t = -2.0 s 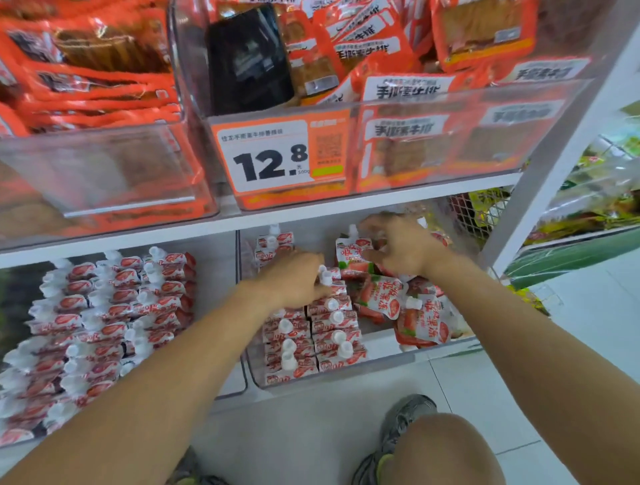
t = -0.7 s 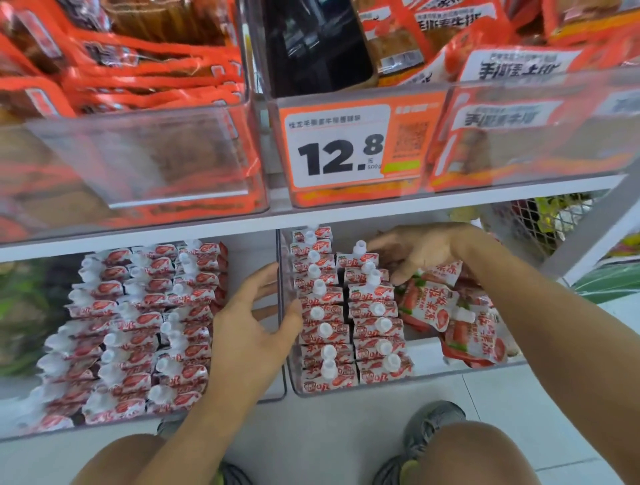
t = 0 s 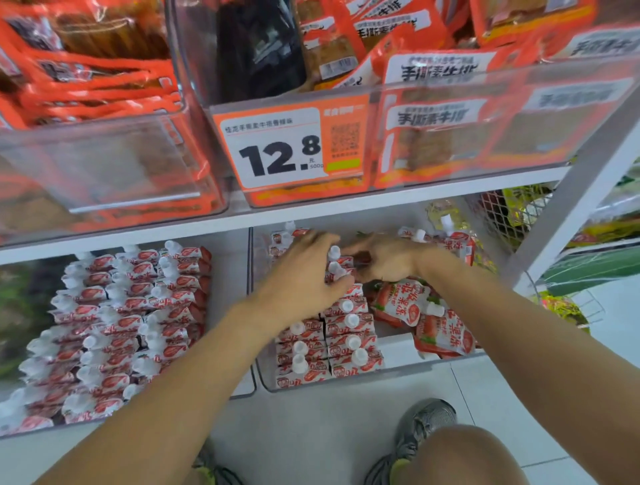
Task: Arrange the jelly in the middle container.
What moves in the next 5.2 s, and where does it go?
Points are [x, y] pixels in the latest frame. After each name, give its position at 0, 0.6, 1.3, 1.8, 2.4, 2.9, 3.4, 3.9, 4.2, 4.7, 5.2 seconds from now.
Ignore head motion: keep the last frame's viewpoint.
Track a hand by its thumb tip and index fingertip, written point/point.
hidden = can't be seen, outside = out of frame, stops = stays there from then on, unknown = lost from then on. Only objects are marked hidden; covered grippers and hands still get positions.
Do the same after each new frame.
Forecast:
red and white jelly pouch: hidden [366, 244] [357, 221] [334, 246] [328, 253] [329, 246] stops
red and white jelly pouch: [393, 263] [393, 263] [393, 263] [393, 266] [342, 230] [326, 235] stops
red and white jelly pouch: [402, 302] [402, 302] [402, 302] [402, 302] [402, 302] [402, 302] [402, 302] [402, 302] [402, 302] [405, 306] [406, 255]
red and white jelly pouch: [444, 331] [444, 331] [444, 331] [444, 331] [444, 331] [444, 331] [444, 331] [444, 331] [444, 331] [444, 331] [424, 297]
left hand: [351, 277]/[338, 238] [359, 281]/[336, 270] [348, 252]/[330, 229] [342, 251]/[338, 246] [335, 264]/[330, 253] [266, 294]/[252, 246] [264, 291]/[253, 247] [268, 293]/[253, 246] [353, 305]/[355, 276] [411, 339]/[420, 284] [399, 275]/[414, 254]
right hand: [349, 278]/[329, 252] [364, 244]/[371, 235] [350, 233]/[357, 219] [376, 252]/[379, 224] [344, 242]/[339, 224] [331, 231]/[331, 231] [337, 229]/[336, 228] [369, 247]/[365, 226] [399, 337]/[408, 284] [448, 290]/[444, 276] [430, 321]/[426, 271]

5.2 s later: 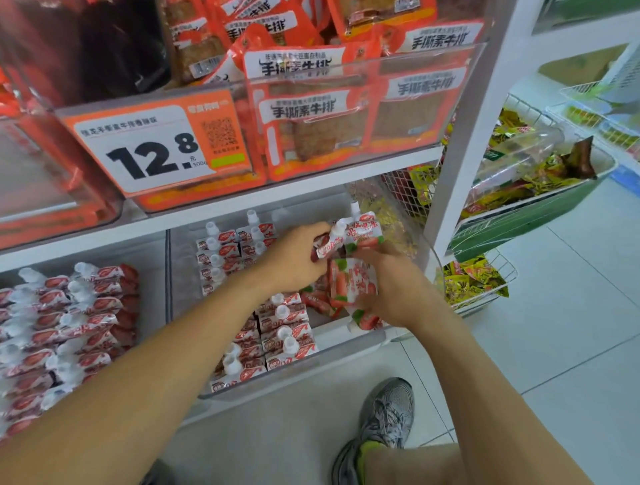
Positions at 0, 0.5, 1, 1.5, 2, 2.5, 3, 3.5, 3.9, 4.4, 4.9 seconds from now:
red and white jelly pouch: [330, 243] [330, 242] [310, 254] [310, 254] [310, 254] [310, 254] hidden hidden hidden hidden hidden
red and white jelly pouch: [352, 280] [359, 278] [407, 257] [410, 258] [369, 295] [357, 318] [323, 273] [294, 281] [295, 275] [321, 269] [278, 269]
red and white jelly pouch: hidden hidden [379, 302] [373, 301] [331, 279] [335, 300] [298, 271] [271, 275] [274, 269] [302, 260] [256, 261]
red and white jelly pouch: hidden hidden hidden hidden [380, 316] [375, 312] [371, 308] [364, 308] [361, 289] [339, 334] [339, 334]
left hand: [326, 263]/[337, 241] [335, 259]/[336, 244] [383, 317]/[372, 242] [374, 323]/[369, 264] [345, 270]/[340, 252] [362, 306]/[329, 302] [312, 241]/[301, 255] [286, 254]/[277, 264] [290, 248]/[285, 254] [321, 241]/[313, 242] [273, 239]/[268, 243]
right hand: [359, 301]/[351, 256] [372, 265]/[363, 254] [432, 256]/[436, 239] [433, 259]/[438, 241] [387, 280]/[379, 268] [360, 290]/[352, 281] [375, 297]/[363, 272] [369, 330]/[354, 283] [368, 298]/[360, 277] [365, 297]/[348, 300] [326, 297]/[330, 275]

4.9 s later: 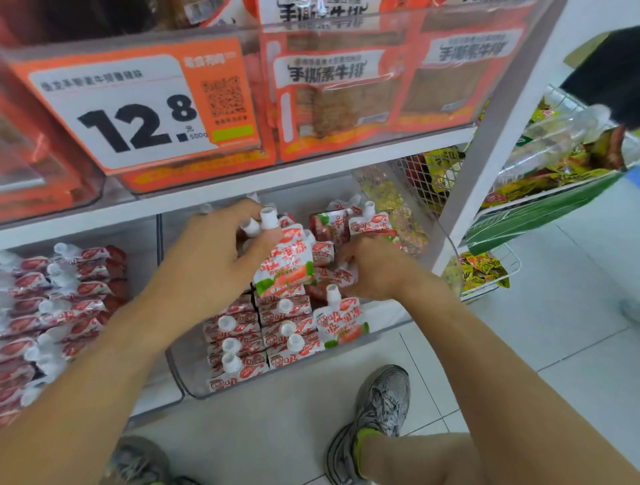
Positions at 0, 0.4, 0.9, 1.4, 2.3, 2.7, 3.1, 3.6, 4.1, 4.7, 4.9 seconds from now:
red and white jelly pouch: [284, 260] [287, 262] [289, 261] [294, 261] [325, 268] [320, 268] [332, 276] [337, 271] [344, 267] [338, 278] [338, 278]
red and white jelly pouch: [260, 252] [261, 253] [264, 252] [271, 251] [312, 253] [307, 253] [318, 261] [323, 259] [324, 262] [320, 268] [321, 268]
red and white jelly pouch: [335, 280] [333, 291] [330, 294] [347, 286] [345, 311] stops
red and white jelly pouch: [380, 240] [380, 240] [380, 240] [380, 240] [380, 240] [358, 270] [377, 199] [370, 201] stops
left hand: [281, 228]/[274, 232] [283, 227]/[270, 240] [285, 228]/[278, 237] [293, 228]/[288, 234] [338, 240]/[325, 243] [333, 240]/[324, 247] [348, 251]/[339, 256] [347, 256]/[341, 247] [346, 273]/[343, 246] [338, 262]/[334, 249] [339, 261]/[335, 247]
right hand: [332, 289]/[336, 265] [328, 329]/[332, 265] [326, 296]/[346, 291] [356, 296]/[366, 262] [368, 292]/[358, 287] [350, 288]/[340, 256] [367, 239]/[372, 207] [337, 279]/[353, 241] [344, 277]/[357, 255] [371, 326]/[367, 301] [368, 322]/[365, 304]

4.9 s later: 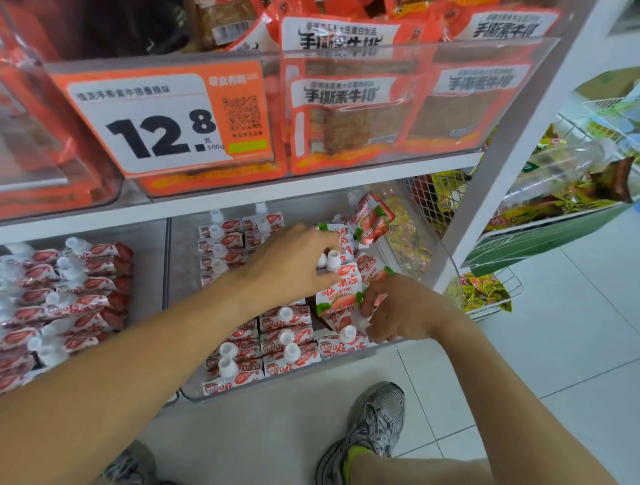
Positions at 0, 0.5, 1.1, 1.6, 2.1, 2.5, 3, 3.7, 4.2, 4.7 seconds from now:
red and white jelly pouch: [339, 290] [350, 295] [330, 307] stops
red and white jelly pouch: [370, 218] [370, 218] [370, 218] [370, 218] [370, 218] [370, 218] [370, 218] [370, 218] [370, 218] [346, 247]
red and white jelly pouch: [370, 267] [370, 267] [370, 267] [369, 282] [378, 243] [376, 253] [373, 264] [371, 245] [310, 242] [310, 243]
red and white jelly pouch: [338, 240] [338, 240] [338, 240] [338, 240] [338, 240] [338, 240] [324, 240] [322, 253] [317, 256] [317, 256]
left hand: [341, 273]/[338, 259] [342, 290]/[348, 269] [336, 274]/[346, 262] [338, 280]/[343, 269] [321, 264]/[324, 261] [322, 217]/[329, 214] [325, 245]/[328, 224] [299, 261]/[315, 263] [282, 281]/[279, 240] [291, 282]/[279, 242]
right hand: [366, 337]/[364, 318] [338, 306]/[343, 308] [354, 300]/[350, 302] [364, 301]/[368, 250] [368, 252]/[379, 228] [367, 255]/[390, 239] [371, 263]/[392, 252] [383, 226]/[390, 234] [317, 238]/[314, 239] [353, 271]/[343, 232]

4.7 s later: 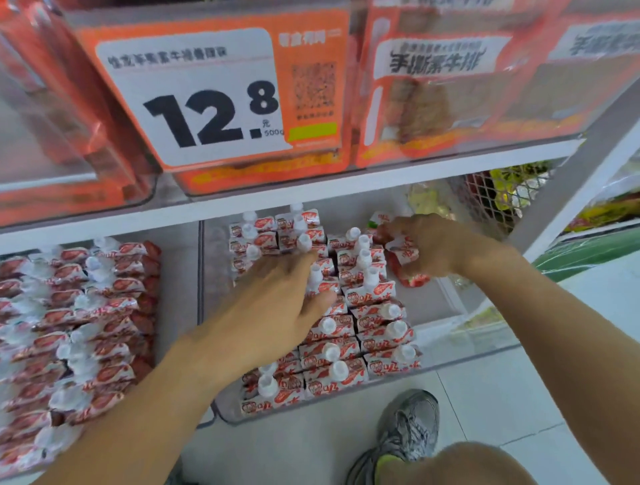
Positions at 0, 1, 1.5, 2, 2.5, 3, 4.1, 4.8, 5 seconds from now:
red and white jelly pouch: [402, 252] [338, 233] stops
red and white jelly pouch: [412, 274] [412, 274] [384, 254] [392, 292] [345, 227] [344, 230] [326, 227] [335, 216] [332, 216]
right hand: [396, 276]/[383, 232] [352, 224]/[351, 231] [383, 253]/[388, 218] [396, 297]/[410, 247] [361, 218]/[357, 183] [368, 238]/[353, 207] [350, 224]/[331, 228] [339, 222]/[340, 202] [339, 216]/[331, 194]

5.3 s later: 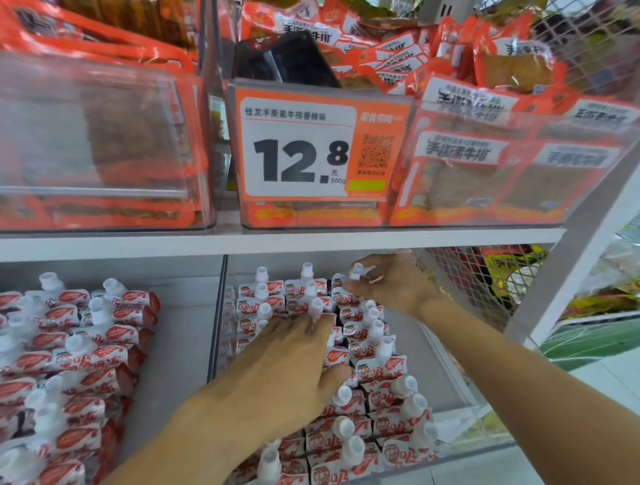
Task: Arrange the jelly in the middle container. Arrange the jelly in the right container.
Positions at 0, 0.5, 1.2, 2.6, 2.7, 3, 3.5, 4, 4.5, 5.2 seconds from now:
red and white jelly pouch: [390, 393] [390, 393] [390, 393] [380, 393] [386, 395] [429, 392] [431, 390] stops
red and white jelly pouch: [381, 367] [381, 367] [381, 367] [375, 374] [380, 373] [416, 370] [418, 367] stops
red and white jelly pouch: [410, 449] [410, 449] [410, 449] [407, 454] [414, 451] [462, 445] [456, 441] stops
red and white jelly pouch: [400, 418] [400, 418] [400, 418] [391, 422] [398, 424] [445, 422] stops
red and white jelly pouch: [350, 297] [350, 297] [350, 297] [350, 297] [350, 297] [350, 297] [350, 297] [357, 300] [360, 296] [387, 300]
red and white jelly pouch: [360, 313] [360, 313] [360, 313] [360, 313] [360, 313] [360, 313] [355, 318] [389, 333] stops
red and white jelly pouch: [365, 329] [365, 329] [365, 329] [365, 329] [365, 329] [365, 329] [359, 336] [400, 349] stops
red and white jelly pouch: [350, 280] [346, 284] [346, 282] [346, 282] [346, 282] [346, 282] [346, 282] [345, 282] [353, 284] [376, 285]
left hand: [354, 359]/[341, 301] [353, 360]/[337, 301] [353, 362]/[340, 299] [384, 475]/[365, 412] [384, 475]/[369, 411] [386, 476]/[367, 408] [386, 476]/[371, 410] [384, 469]/[367, 410] [384, 464]/[367, 406] outside/[379, 398]
right hand: [344, 284]/[352, 274] [343, 287]/[352, 276] [349, 280]/[357, 253] [373, 429]/[351, 353] [380, 426]/[358, 355] [413, 424]/[393, 349] [354, 372]/[332, 301] [356, 324]/[349, 259] [357, 314]/[344, 277] [393, 324]/[389, 269]

